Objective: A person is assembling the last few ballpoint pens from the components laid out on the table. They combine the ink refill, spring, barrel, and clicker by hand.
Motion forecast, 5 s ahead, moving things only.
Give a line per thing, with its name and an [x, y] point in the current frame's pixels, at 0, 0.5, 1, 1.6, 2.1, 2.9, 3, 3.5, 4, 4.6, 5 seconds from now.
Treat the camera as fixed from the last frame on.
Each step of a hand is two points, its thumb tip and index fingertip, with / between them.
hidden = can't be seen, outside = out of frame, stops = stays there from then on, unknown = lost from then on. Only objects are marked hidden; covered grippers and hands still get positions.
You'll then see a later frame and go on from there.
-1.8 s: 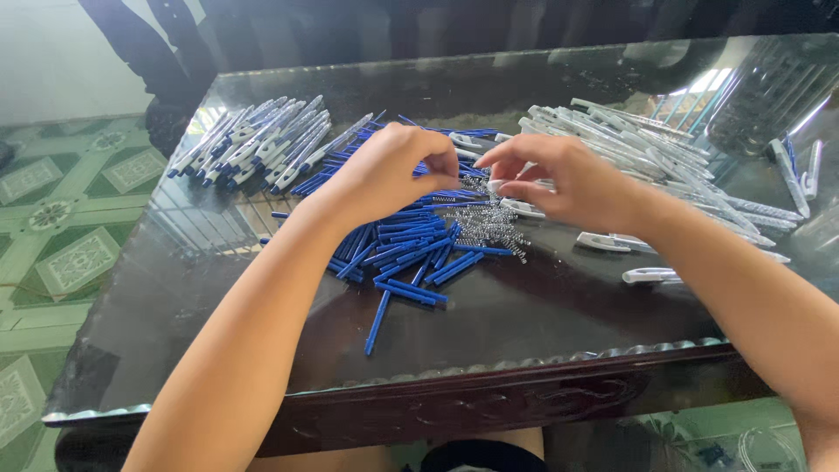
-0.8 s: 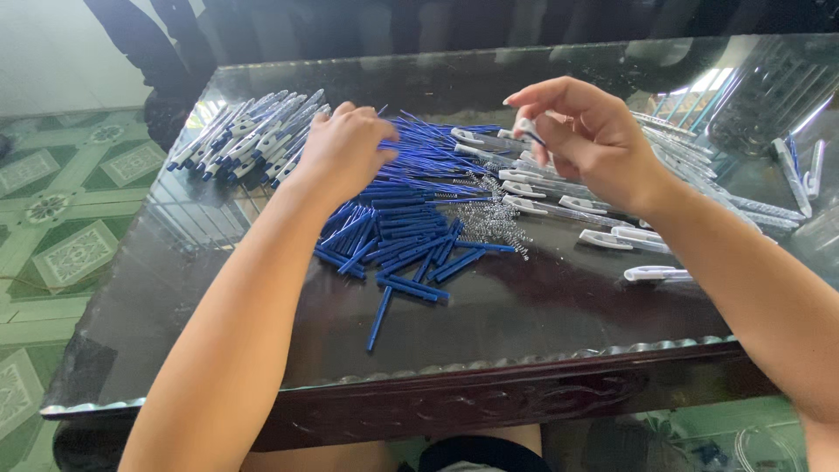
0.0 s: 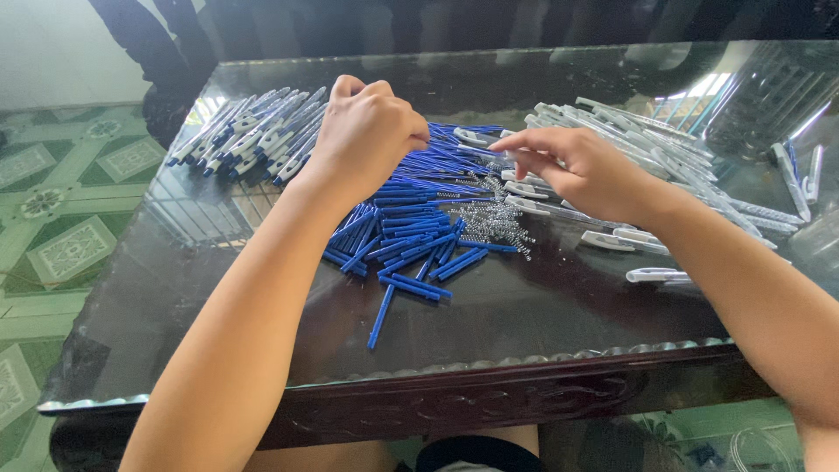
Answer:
clear pen barrel with white clip (1): [537, 159] [537, 159] [535, 159] [537, 158] [538, 158] [539, 156] [538, 156] [544, 146] [539, 157] [524, 172] [521, 169]
thin blue ink refill (1): [452, 147] [458, 147] [460, 149] [482, 151] hidden hidden hidden hidden hidden hidden hidden
blue plastic clicker tube (1): hidden hidden hidden hidden [389, 188] [407, 160] [409, 158] [429, 148] [478, 155] [472, 170] hidden
left hand: [418, 138]/[420, 150] [423, 138]/[428, 149] [424, 138]/[429, 149] [452, 153]/[450, 154] [384, 187]/[382, 183] [408, 156]/[405, 159] [408, 156]/[405, 159] [429, 149]/[433, 157] [463, 163]/[477, 153] [468, 181]/[468, 172] [485, 179]/[483, 175]
right hand: [518, 160]/[490, 151] [521, 163]/[490, 153] [525, 160]/[492, 151] [514, 160]/[481, 145] [518, 162]/[494, 153] [524, 163]/[498, 154] [525, 160]/[499, 152] [523, 159]/[510, 132] [509, 161]/[499, 148] [507, 184]/[489, 131] [501, 182]/[488, 128]

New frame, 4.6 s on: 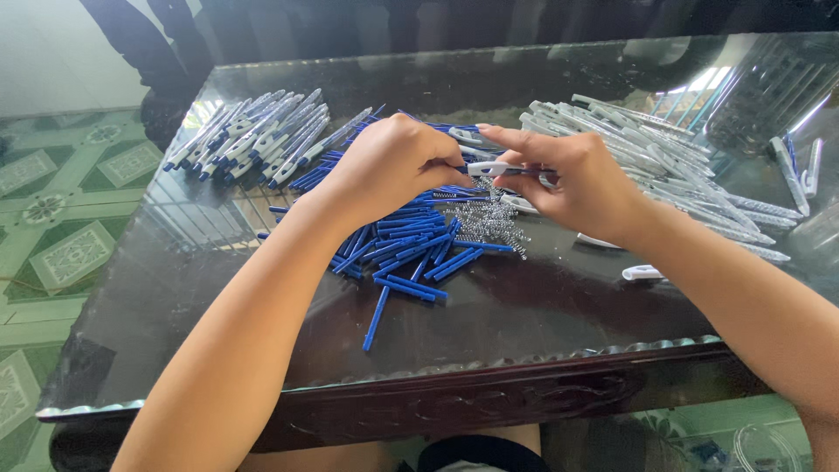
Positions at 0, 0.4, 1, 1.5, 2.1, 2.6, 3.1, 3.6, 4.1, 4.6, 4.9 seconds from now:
clear pen barrel with white clip (1): [518, 170] [515, 168] [249, 116] hidden hidden hidden hidden hidden hidden hidden hidden
clear pen barrel with white clip (2): hidden hidden hidden [545, 154] [542, 139] [536, 151] [530, 154] [536, 140] [530, 161] [521, 169] [516, 174]
small metal spring (2): hidden hidden hidden hidden [484, 200] [481, 148] [493, 143] hidden hidden hidden hidden
thin blue ink refill (2): hidden hidden hidden hidden hidden hidden hidden [413, 172] [472, 151] [487, 167] hidden
left hand: [462, 181]/[462, 171] [478, 178]/[477, 174] [244, 133]/[233, 119] [432, 175]/[431, 168] [480, 208]/[475, 201] [472, 150]/[475, 142] [481, 144]/[481, 136] [398, 174]/[392, 164] [450, 160]/[448, 160] [475, 172]/[465, 167] [508, 178]/[480, 137]
right hand: [501, 183]/[482, 130] [495, 181]/[481, 127] [536, 168]/[543, 145] [546, 161]/[549, 151] [528, 145]/[529, 150] [523, 141]/[542, 160] [516, 155]/[523, 167] [531, 143]/[494, 122] [511, 171]/[494, 159] [502, 176]/[484, 166] [524, 183]/[478, 161]

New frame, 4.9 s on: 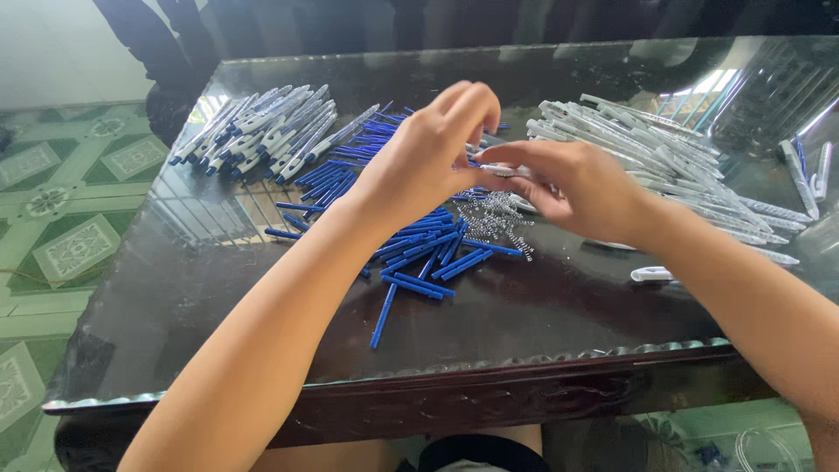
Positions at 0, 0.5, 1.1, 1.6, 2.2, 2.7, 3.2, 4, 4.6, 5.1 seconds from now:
clear pen barrel with white clip (2): [522, 173] [541, 151] [542, 155] [543, 153] [532, 161] [531, 158] [526, 167] [255, 76] hidden hidden
blue plastic clicker tube (2): hidden [386, 191] [396, 166] [400, 158] [465, 155] [482, 158] [488, 166] hidden hidden hidden
left hand: [515, 177]/[487, 135] [379, 193]/[378, 187] [399, 173]/[403, 169] [405, 164]/[411, 162] [452, 164]/[460, 167] [473, 167]/[462, 166] [486, 178]/[469, 172] [229, 85]/[216, 88] [230, 94]/[209, 113] [459, 197]/[463, 189]
right hand: [530, 183]/[484, 160] [532, 152]/[508, 143] [529, 161]/[505, 152] [531, 156]/[507, 149] [517, 171]/[495, 143] [515, 157]/[506, 143] [519, 163]/[502, 153] [545, 166]/[555, 138] [550, 163]/[542, 146] [532, 157]/[534, 138]

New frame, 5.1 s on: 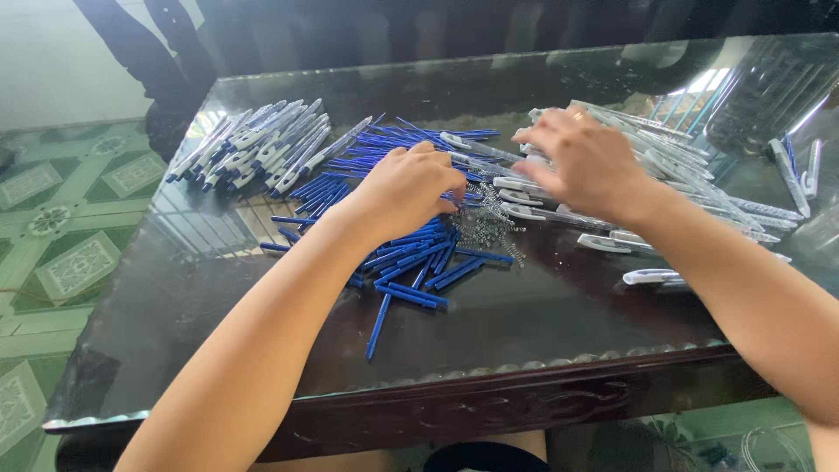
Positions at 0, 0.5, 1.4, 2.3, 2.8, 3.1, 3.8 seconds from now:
clear pen barrel with white clip (3): hidden [527, 170] [506, 118] [521, 146] [520, 125] [522, 146] [536, 161]
small metal spring (3): hidden [485, 201] [479, 194] [476, 152] hidden hidden hidden
thin blue ink refill (3): hidden hidden hidden hidden hidden [405, 162] [438, 150]
left hand: [450, 207]/[454, 199] [477, 200]/[466, 200] [473, 204]/[471, 187] [458, 161]/[471, 156] [435, 130]/[438, 142] [394, 158]/[383, 165] [400, 143]/[399, 145]
right hand: [521, 165]/[523, 146] [501, 171]/[511, 166] [502, 138]/[499, 131] [517, 147]/[516, 162] [531, 127]/[506, 133] [523, 144]/[514, 164] [532, 167]/[494, 161]

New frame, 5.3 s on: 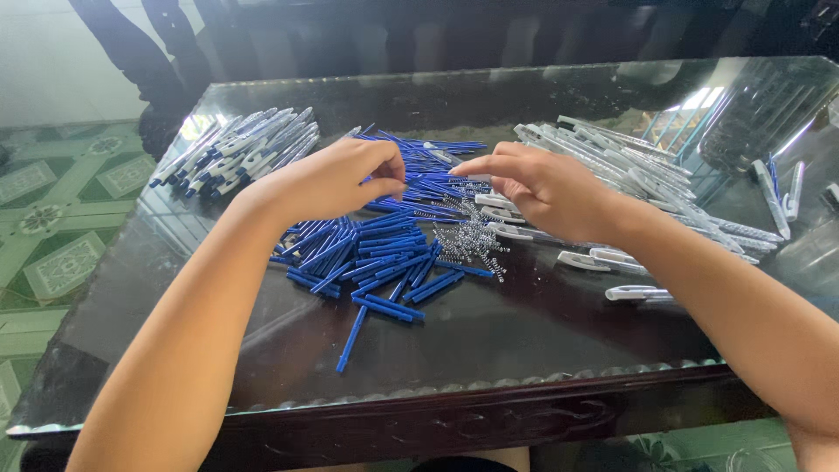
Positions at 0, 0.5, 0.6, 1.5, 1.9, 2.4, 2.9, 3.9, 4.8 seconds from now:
clear pen barrel with white clip (3): [506, 182] [502, 181] [501, 181] [493, 180] [485, 182] [260, 108] [245, 127] stops
clear pen barrel with white clip (4): hidden hidden hidden hidden hidden hidden [539, 174] [516, 155] [509, 181]
small metal spring (4): hidden hidden hidden hidden hidden hidden hidden [457, 233] [464, 180]
blue plastic clicker tube (3): [393, 186] [403, 178] [416, 176] [444, 180] hidden hidden hidden hidden hidden
left hand: [396, 189]/[390, 192] [407, 182]/[404, 185] [418, 183]/[417, 185] [441, 186]/[434, 184] [457, 202]/[448, 184] [248, 112]/[236, 125] [247, 135]/[218, 145] [452, 241]/[443, 230] [448, 181]/[452, 184]
right hand: [501, 178]/[458, 177] [503, 179]/[458, 180] [498, 183]/[456, 182] [483, 193]/[461, 147] [483, 198]/[460, 151] [507, 183]/[510, 158] [505, 180]/[508, 165] [510, 152]/[481, 142] [487, 190]/[474, 190]

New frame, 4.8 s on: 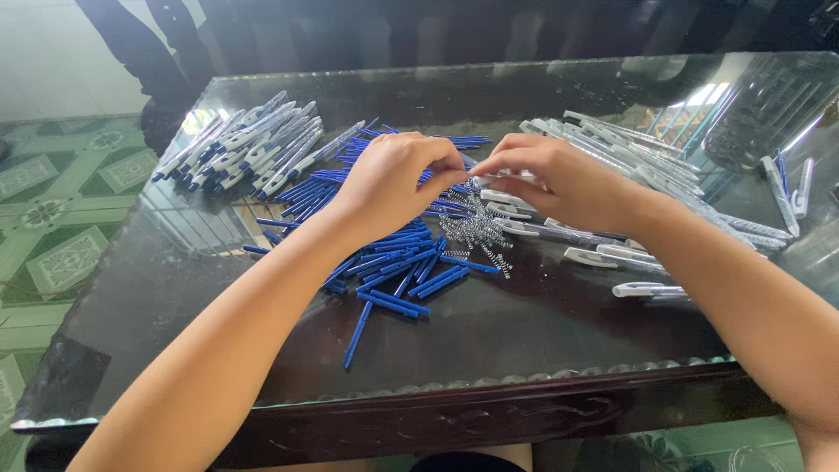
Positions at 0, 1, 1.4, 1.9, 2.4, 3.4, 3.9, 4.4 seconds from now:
thin blue ink refill (4): hidden [414, 161] [445, 171] [450, 172] [461, 176] hidden hidden hidden
blue plastic clicker tube (4): hidden hidden hidden hidden hidden [368, 188] [381, 168] [387, 166]
left hand: [455, 175]/[458, 178] [374, 162]/[371, 166] [417, 170]/[407, 176] [422, 168]/[411, 177] [435, 180]/[430, 187] [370, 198]/[366, 187] [386, 178]/[378, 174] [388, 174]/[381, 174]

